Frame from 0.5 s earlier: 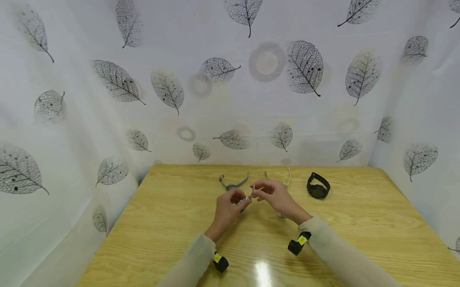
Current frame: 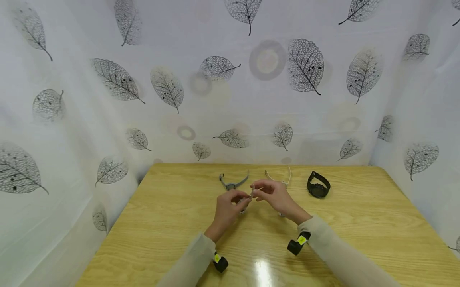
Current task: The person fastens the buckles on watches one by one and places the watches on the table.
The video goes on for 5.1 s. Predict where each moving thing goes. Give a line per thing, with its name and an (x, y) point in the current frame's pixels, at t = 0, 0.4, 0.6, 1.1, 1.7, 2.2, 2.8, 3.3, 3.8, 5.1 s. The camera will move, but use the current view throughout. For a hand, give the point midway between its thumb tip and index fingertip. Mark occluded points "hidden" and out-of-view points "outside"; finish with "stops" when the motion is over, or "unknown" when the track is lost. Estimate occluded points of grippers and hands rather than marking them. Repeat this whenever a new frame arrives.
right hand: (252, 189) (251, 189) (251, 190) (251, 192) (253, 188) (251, 193) (251, 198) (251, 200) (250, 193) (248, 195)

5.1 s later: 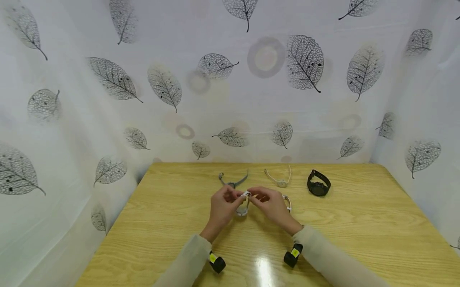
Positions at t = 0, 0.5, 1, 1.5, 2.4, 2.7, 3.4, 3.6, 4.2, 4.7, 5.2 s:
left hand: (241, 198) (242, 200) (241, 200) (240, 194) (241, 188) (241, 190) (244, 201) (243, 203) (237, 203) stops
right hand: (248, 195) (248, 197) (248, 196) (249, 190) (249, 197) (249, 199) (250, 199) (249, 201) (241, 202) (238, 201) (238, 201)

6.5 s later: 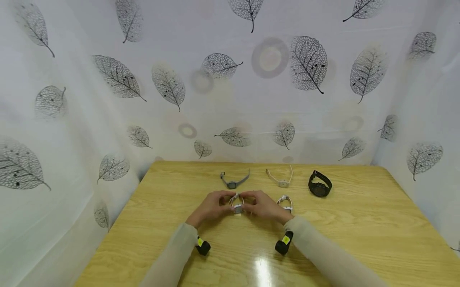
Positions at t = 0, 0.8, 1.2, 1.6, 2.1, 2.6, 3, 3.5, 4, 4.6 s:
left hand: (235, 202) (228, 187) (225, 180) (224, 178) (226, 179) (227, 181) (226, 184) (226, 183) (227, 182) (230, 181)
right hand: (239, 201) (245, 185) (247, 177) (246, 175) (243, 176) (242, 176) (242, 177) (241, 176) (241, 175) (243, 170)

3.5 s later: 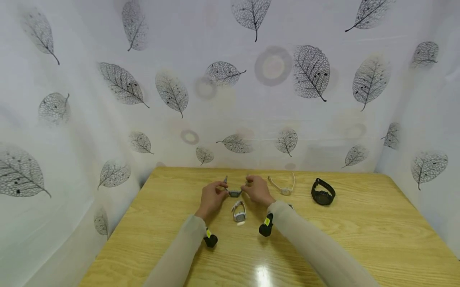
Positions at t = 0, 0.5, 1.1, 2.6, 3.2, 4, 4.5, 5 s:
left hand: (228, 190) (228, 189) (232, 187) (227, 180) (229, 178) (233, 185) (235, 187) (238, 186)

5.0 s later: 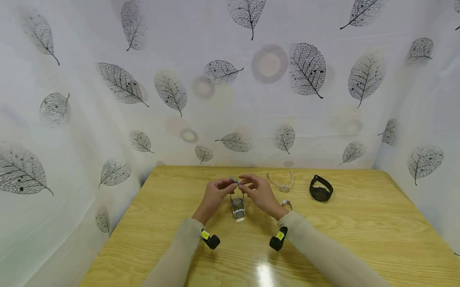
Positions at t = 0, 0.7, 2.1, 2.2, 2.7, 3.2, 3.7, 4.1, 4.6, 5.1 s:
right hand: (238, 182) (238, 187) (238, 189) (238, 189) (239, 191) (238, 192) (240, 189) (242, 180) stops

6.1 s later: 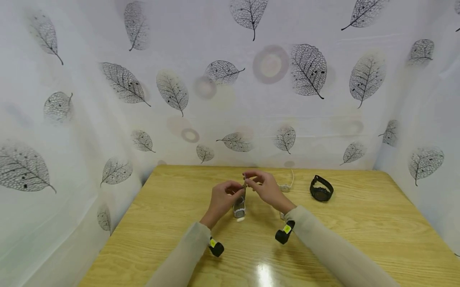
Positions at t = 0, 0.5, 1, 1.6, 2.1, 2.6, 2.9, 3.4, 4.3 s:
right hand: (244, 177) (245, 178) (245, 179) (246, 179) (248, 185) (248, 190) (246, 188) stops

